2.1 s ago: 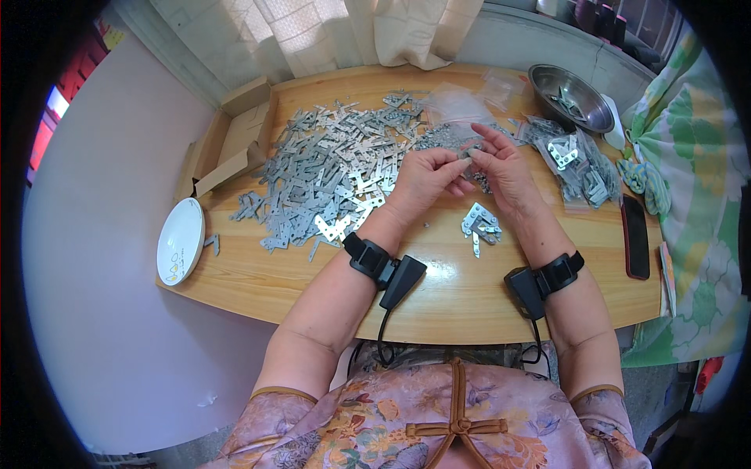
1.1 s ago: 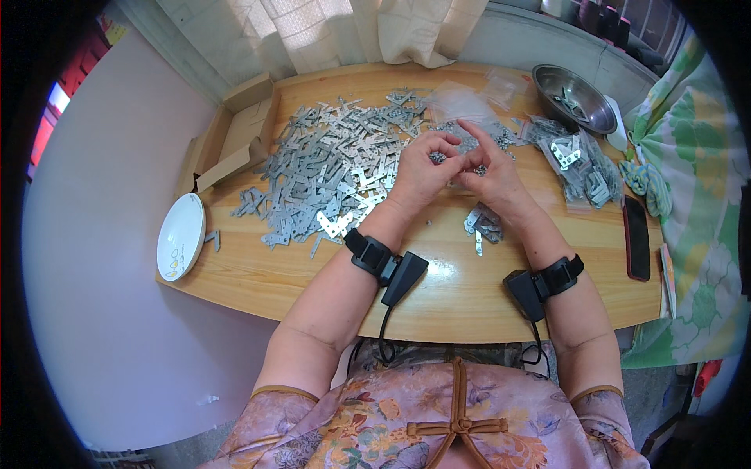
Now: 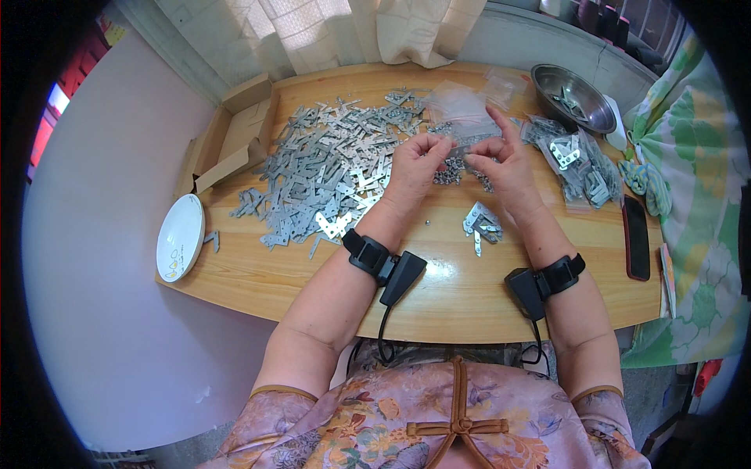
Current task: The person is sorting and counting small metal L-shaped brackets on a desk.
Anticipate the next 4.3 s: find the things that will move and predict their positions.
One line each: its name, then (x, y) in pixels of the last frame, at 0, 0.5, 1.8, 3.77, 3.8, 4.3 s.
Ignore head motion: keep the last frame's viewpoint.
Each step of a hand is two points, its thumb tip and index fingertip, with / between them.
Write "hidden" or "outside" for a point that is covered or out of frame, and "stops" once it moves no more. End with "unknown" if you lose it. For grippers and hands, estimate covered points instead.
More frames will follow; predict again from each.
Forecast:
L-shaped metal bracket: (460, 149) (466, 154) (460, 168) (461, 155) stops
left hand: (448, 141)/(452, 147) (460, 152)/(463, 150) (458, 152)/(468, 167) (451, 156)/(455, 155) (451, 156)/(455, 155) (455, 153)/(458, 162)
right hand: (468, 161)/(485, 111) (469, 157)/(487, 113) (472, 159)/(475, 150) stops

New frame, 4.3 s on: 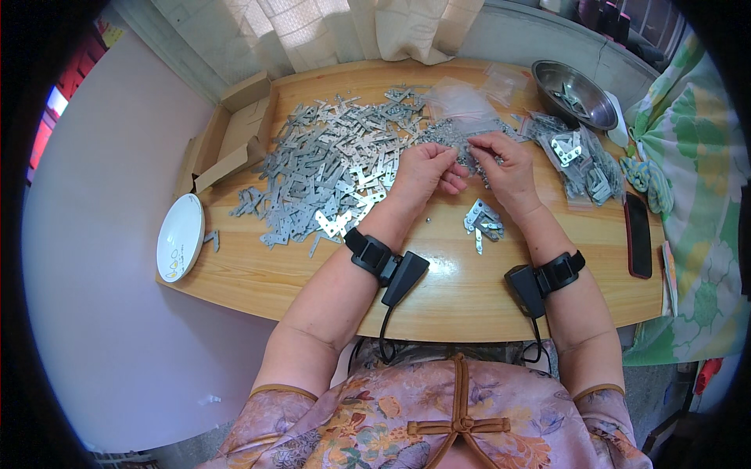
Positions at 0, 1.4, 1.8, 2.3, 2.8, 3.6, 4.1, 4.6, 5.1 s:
right hand: (477, 150)/(475, 142) (470, 157)/(479, 154) (474, 154)/(478, 150) (472, 156)/(475, 151) (471, 154)/(473, 152) (472, 153)/(473, 142) (474, 149)/(472, 134) (477, 145)/(478, 123) (461, 165)/(466, 125)

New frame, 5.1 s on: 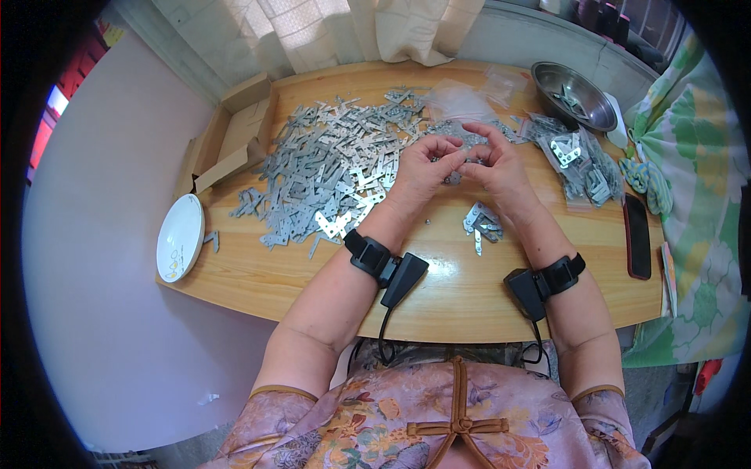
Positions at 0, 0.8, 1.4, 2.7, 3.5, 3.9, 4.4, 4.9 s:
L-shaped metal bracket: (465, 157) (460, 153) (469, 157) (465, 156) (461, 145) (462, 140) (446, 136) (447, 137)
left hand: (460, 151)/(459, 152) (453, 142)/(455, 142) (454, 149)/(458, 155) (461, 153)/(461, 154) (457, 148)/(464, 145) (461, 153)/(470, 150) (444, 144)/(453, 138) (445, 144)/(453, 138)
right hand: (461, 166)/(466, 127) (461, 171)/(464, 128) (480, 145)/(495, 114) (459, 169)/(471, 118) (470, 153)/(479, 121) (470, 151)/(475, 132) (475, 168)/(479, 160) (481, 170)/(484, 168)

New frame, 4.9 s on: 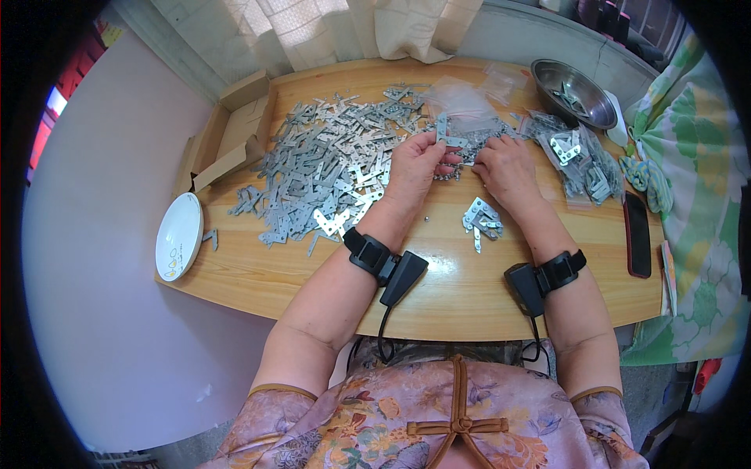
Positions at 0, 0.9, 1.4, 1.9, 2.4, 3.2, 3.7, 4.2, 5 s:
left hand: (444, 142)/(452, 136) (444, 142)/(452, 137) (445, 143)/(453, 139) (447, 144)/(456, 140) (449, 144)/(458, 141) (456, 149)/(463, 146) (455, 148)/(462, 144) (458, 148)/(467, 143) (450, 141)/(459, 138)
right hand: (480, 168)/(484, 165) (482, 155)/(484, 151) (475, 147)/(473, 143) (474, 152)/(475, 146) (474, 155)/(476, 149) (470, 157)/(475, 156) (470, 154)/(468, 148) (472, 154)/(469, 148) (476, 152)/(477, 146)

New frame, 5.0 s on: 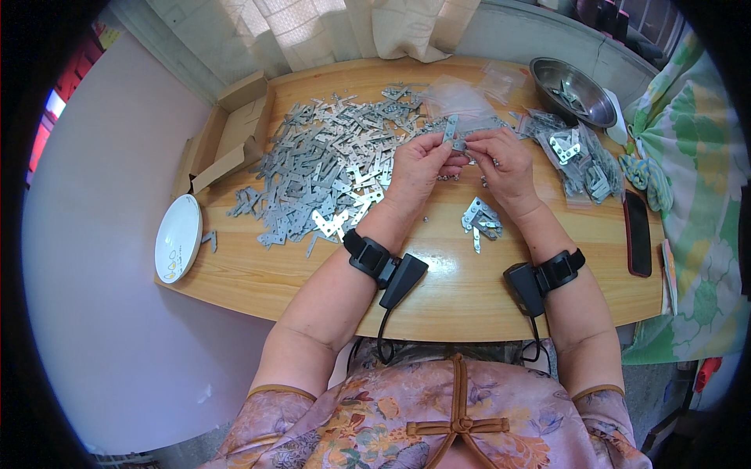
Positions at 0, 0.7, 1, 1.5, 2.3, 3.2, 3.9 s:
L-shaped metal bracket: (453, 136) (455, 134) (458, 134) (462, 135) (457, 140) (454, 153) (467, 156)
left hand: (448, 141)/(458, 138) (451, 141)/(460, 136) (453, 143)/(461, 136) (455, 144)/(462, 135) (452, 142)/(461, 135) (441, 138)/(444, 142) (456, 154)/(458, 159)
right hand: (475, 152)/(476, 145) (473, 151)/(478, 146) (474, 150)/(478, 145) (475, 148)/(476, 144) (472, 151)/(467, 146) (463, 168)/(461, 164) (480, 141)/(475, 140)

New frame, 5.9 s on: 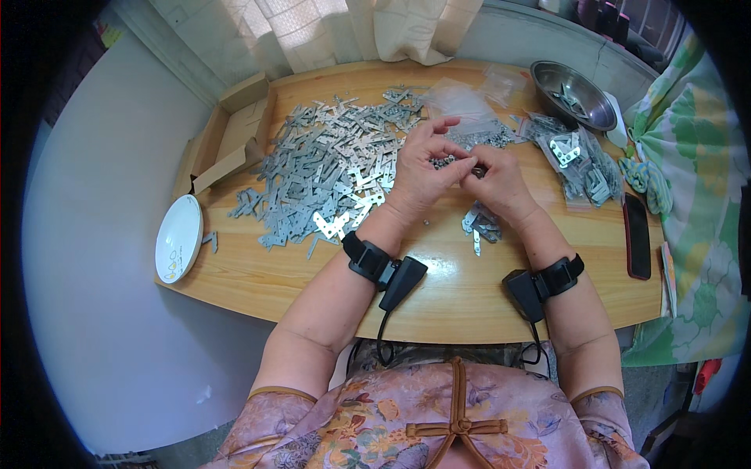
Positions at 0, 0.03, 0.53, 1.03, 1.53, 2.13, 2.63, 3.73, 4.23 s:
L-shaped metal bracket: (473, 166) (473, 167) (475, 167) (477, 168) (462, 134) (454, 154) (476, 162) stops
left hand: (469, 164)/(465, 154) (468, 165)/(464, 155) (471, 175)/(471, 164) (470, 169)/(468, 163) (450, 135)/(455, 140) (444, 136)/(445, 147) (470, 159)/(471, 164) (474, 158)/(483, 152) (469, 159)/(477, 155)
right hand: (463, 172)/(469, 167) (463, 173)/(469, 167) (461, 180)/(463, 174) (461, 180)/(462, 171) (474, 151)/(475, 153) (469, 158)/(471, 159) (480, 144)/(479, 146) (477, 144)/(479, 142) (473, 147)/(473, 142)

